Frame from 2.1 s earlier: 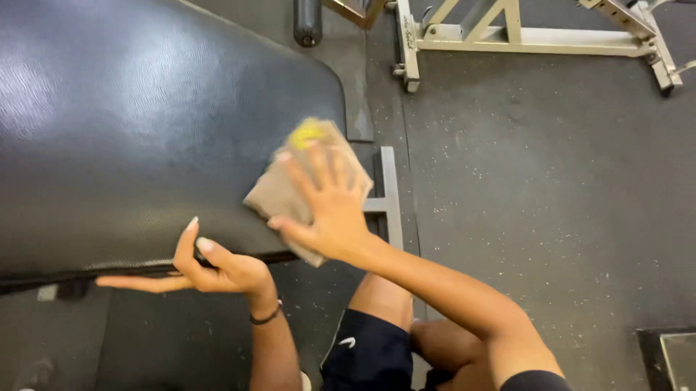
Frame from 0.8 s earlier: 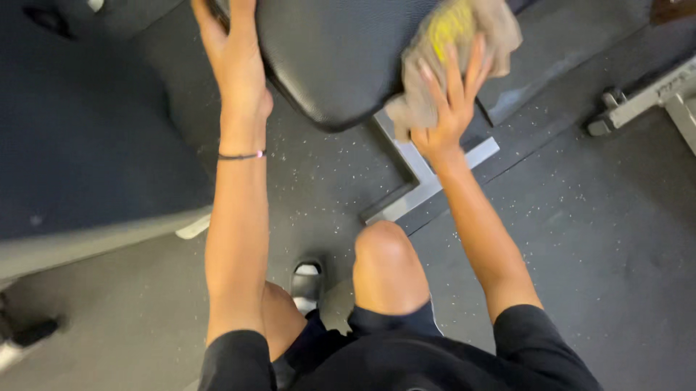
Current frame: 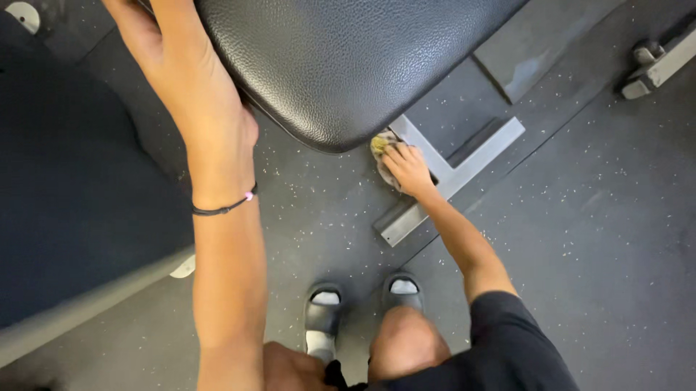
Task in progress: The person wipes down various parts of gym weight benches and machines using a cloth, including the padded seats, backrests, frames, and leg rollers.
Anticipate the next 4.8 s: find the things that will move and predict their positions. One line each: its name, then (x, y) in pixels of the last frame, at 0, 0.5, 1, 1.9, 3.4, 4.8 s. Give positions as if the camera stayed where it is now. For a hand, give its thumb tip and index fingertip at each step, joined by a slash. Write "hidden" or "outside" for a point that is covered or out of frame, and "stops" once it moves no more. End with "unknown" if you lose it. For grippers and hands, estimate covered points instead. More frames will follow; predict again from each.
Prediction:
beige cloth with yellow logo: (389, 160) (392, 140) (415, 166) (393, 132) (411, 158) (423, 241)
right hand: (390, 162)/(385, 155) (382, 119)/(402, 101) (416, 159)/(426, 147) (381, 131)/(395, 108) (401, 157)/(426, 128) (439, 226)/(436, 214)

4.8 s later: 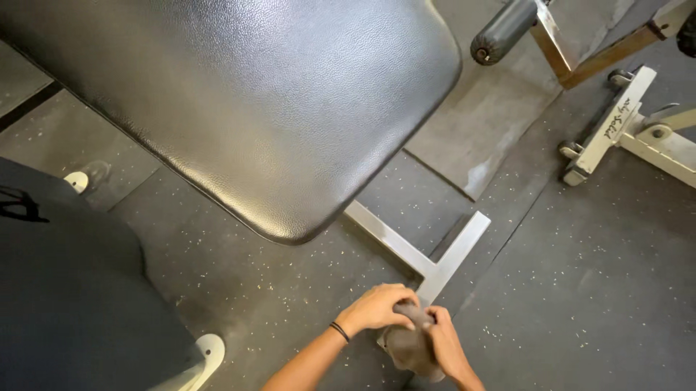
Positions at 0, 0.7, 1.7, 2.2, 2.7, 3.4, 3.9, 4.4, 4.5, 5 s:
beige cloth with yellow logo: (411, 341) (408, 327) (416, 303) (442, 262) (469, 237) (456, 250) (433, 276) (369, 221) (367, 220) (390, 242)
left hand: (415, 325)/(417, 305) (398, 303)/(406, 297) (379, 311)/(381, 282) (394, 312)/(399, 294) (398, 333)/(403, 325) (393, 332)/(399, 323) (381, 340)/(388, 328) (376, 349)/(381, 334) (376, 348)/(380, 332) (374, 339)/(380, 326)
right hand: (426, 324)/(422, 312) (417, 336)/(420, 316) (396, 305)/(397, 277) (426, 259)/(433, 240) (451, 227)/(457, 221) (443, 235)/(450, 233) (416, 271)/(423, 254) (357, 242)/(342, 226) (347, 233)/(343, 224) (371, 245)/(387, 220)

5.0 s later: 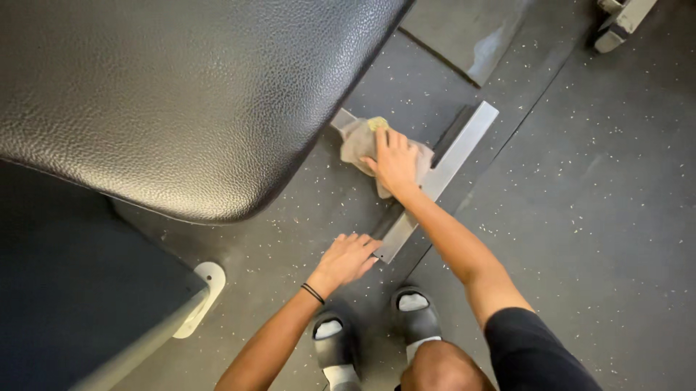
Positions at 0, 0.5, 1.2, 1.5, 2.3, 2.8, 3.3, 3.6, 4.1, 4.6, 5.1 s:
beige cloth with yellow logo: (384, 153) (396, 162) (399, 216) (389, 232) (392, 250) (413, 219) (439, 181) (420, 197) (474, 138) (450, 164) (419, 206)
left hand: (374, 260)/(379, 246) (368, 260)/(376, 243) (364, 266)/(369, 250) (362, 266)/(366, 249) (366, 268)/(372, 250) (363, 267)/(371, 248) (361, 267)/(371, 251) (358, 260)/(367, 244) (360, 262)/(368, 247) (378, 262)/(389, 238) (375, 265)/(387, 238)
right hand: (363, 158)/(380, 126) (382, 174)/(376, 142) (386, 231)/(391, 215) (374, 250)/(380, 234) (385, 269)/(381, 252) (391, 236)/(430, 209) (426, 185)/(451, 161) (407, 219)/(427, 191) (460, 150)/(479, 125) (445, 175)/(457, 153) (410, 222)/(425, 194)

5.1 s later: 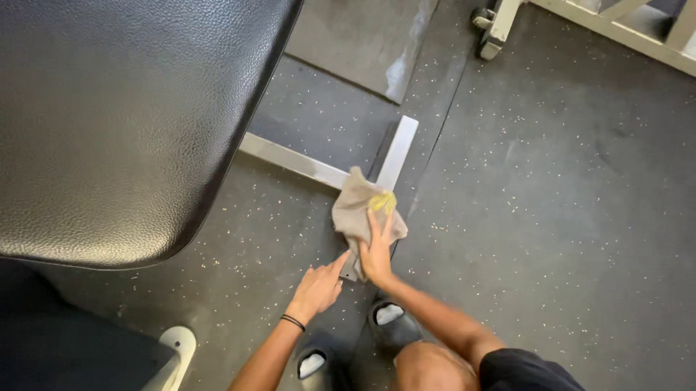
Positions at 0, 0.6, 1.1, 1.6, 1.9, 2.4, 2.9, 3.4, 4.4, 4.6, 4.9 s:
beige cloth with yellow logo: (368, 217) (379, 185) (320, 166) (301, 158) (303, 160) (313, 164) (308, 166) (344, 176) (333, 166) (331, 164) (328, 161)
left hand: (340, 283)/(346, 254) (341, 289)/(346, 254) (341, 288)/(348, 254) (320, 281)/(321, 251) (323, 279)/(324, 252) (327, 279)/(330, 256) (313, 284)/(315, 262) (329, 284)/(333, 262) outside (5, 195)/outside outside
right hand: (364, 234)/(370, 204) (365, 207)/(368, 180) (324, 183)/(307, 168) (300, 168)/(279, 154) (302, 180)/(283, 153) (315, 188)/(291, 163) (292, 176)/(281, 159) (346, 201)/(326, 179) (255, 161)/(248, 150) (279, 175)/(268, 163) (336, 170)/(310, 156)

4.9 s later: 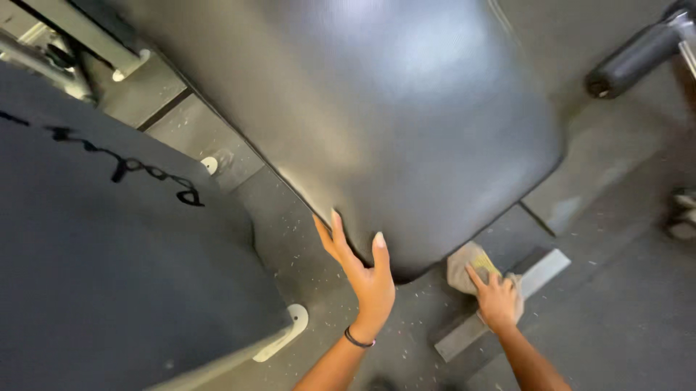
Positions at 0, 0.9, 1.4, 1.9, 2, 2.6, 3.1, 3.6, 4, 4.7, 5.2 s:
beige cloth with yellow logo: (481, 277) outside outside outside outside outside outside outside (445, 73) (448, 26) (483, 155)
left hand: (377, 235)/(333, 212) outside outside outside outside outside outside (318, 121)/(273, 90) (380, 235)/(294, 142) (393, 229)/(311, 177) (412, 235)/(332, 213)
right hand: (484, 288)/(468, 265) outside outside outside outside outside outside (368, 33)/outside (430, 138)/(420, 86) (422, 106)/(412, 55) (474, 235)/(455, 190)

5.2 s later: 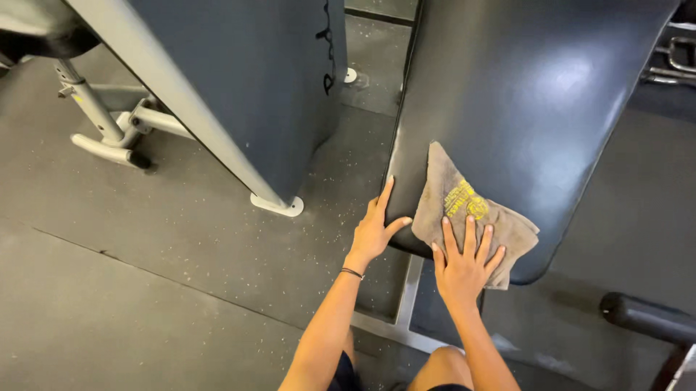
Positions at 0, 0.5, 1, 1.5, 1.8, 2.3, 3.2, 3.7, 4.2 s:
beige cloth with yellow logo: (470, 217) (457, 201) (463, 207) (432, 206) (528, 215) (512, 209) (462, 211) (511, 192) (506, 199)
left hand: (410, 218)/(389, 178) (392, 217)/(381, 187) (389, 214)/(378, 186) (383, 208)/(371, 184) (383, 206)/(372, 186) (383, 209)/(372, 189) (378, 211)/(374, 192) (377, 212)/(374, 192) (369, 214)/(373, 192)
right hand: (433, 243)/(445, 219) (423, 223)/(433, 200) (434, 232)/(443, 208) (411, 229)/(415, 205) (482, 219)/(504, 202) (466, 224)/(481, 203) (459, 233)/(461, 210) (472, 218)/(485, 197) (454, 217)/(471, 198)

